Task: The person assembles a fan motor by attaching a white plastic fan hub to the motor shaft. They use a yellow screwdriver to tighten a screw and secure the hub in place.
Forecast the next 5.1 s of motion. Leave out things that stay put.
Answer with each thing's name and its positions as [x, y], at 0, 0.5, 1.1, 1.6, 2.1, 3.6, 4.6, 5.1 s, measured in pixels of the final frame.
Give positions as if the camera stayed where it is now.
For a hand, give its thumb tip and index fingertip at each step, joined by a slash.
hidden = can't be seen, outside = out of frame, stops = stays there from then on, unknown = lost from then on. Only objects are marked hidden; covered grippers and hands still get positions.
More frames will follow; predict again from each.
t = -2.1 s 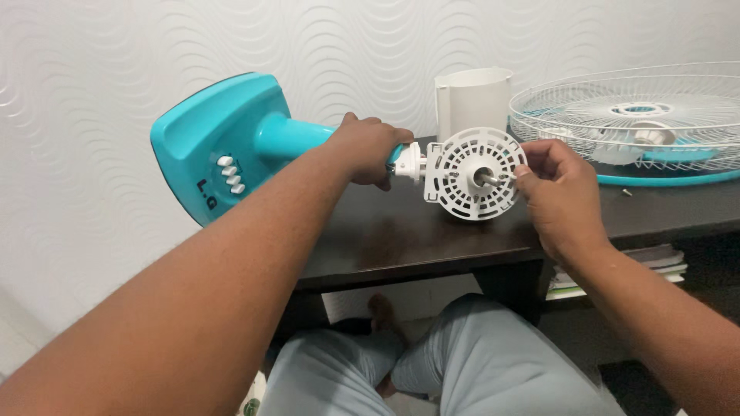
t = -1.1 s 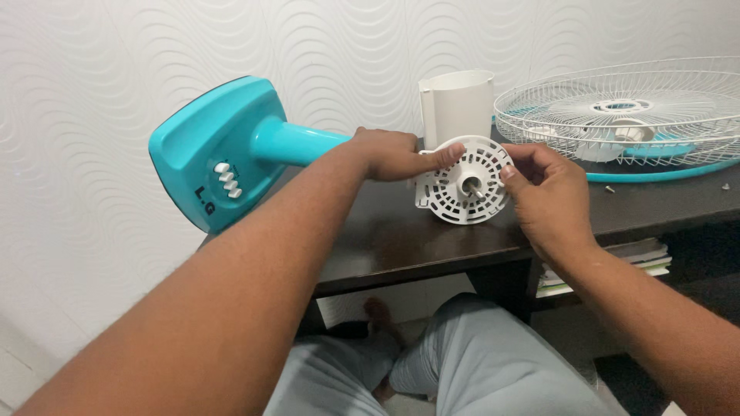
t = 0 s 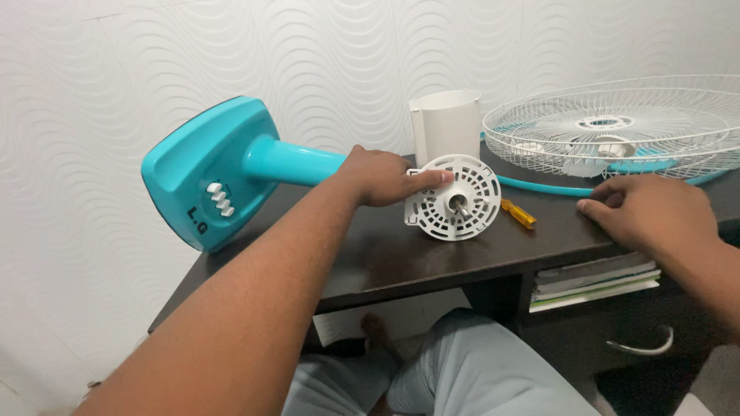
right hand: [592, 215]/[617, 204] [598, 205]/[614, 213] [611, 203]/[618, 202] [545, 200]/[552, 193] [468, 185]/[470, 176] [476, 175]/[485, 163] [463, 184]/[477, 177] [470, 173]/[477, 159]

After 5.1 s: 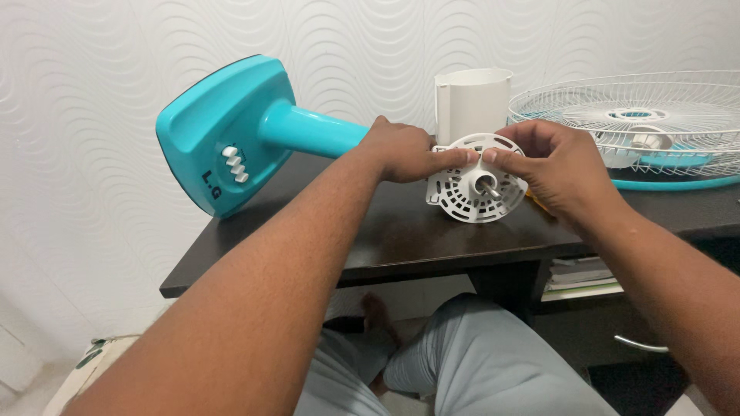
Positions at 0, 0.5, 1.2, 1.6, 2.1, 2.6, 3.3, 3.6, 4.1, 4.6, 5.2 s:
left hand: [473, 162]/[430, 164] [475, 162]/[428, 169] [472, 162]/[426, 168] [473, 162]/[428, 165] [472, 166]/[426, 170] [459, 132]/[432, 170] [433, 144]/[423, 161] [429, 146]/[417, 164] [452, 134]/[422, 167] [435, 151]/[426, 160] [434, 149]/[424, 159]
right hand: [491, 158]/[499, 145] [488, 163]/[492, 150] [490, 167]/[496, 169] [490, 162]/[496, 162] [497, 160]/[515, 146] [489, 163]/[508, 139] [490, 167]/[502, 142] [500, 164]/[498, 140] [496, 161]/[495, 134] [484, 164]/[492, 132] [487, 172]/[488, 160]

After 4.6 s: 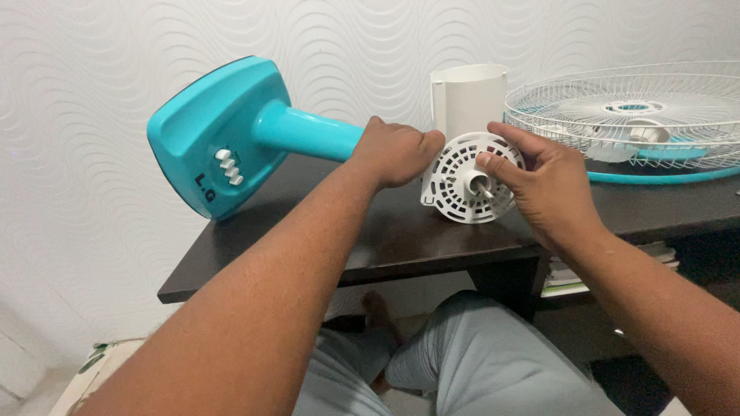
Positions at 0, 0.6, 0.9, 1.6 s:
right hand: [479, 161]/[487, 128] [483, 169]/[483, 157] [480, 173]/[480, 157] [484, 165]/[490, 159]

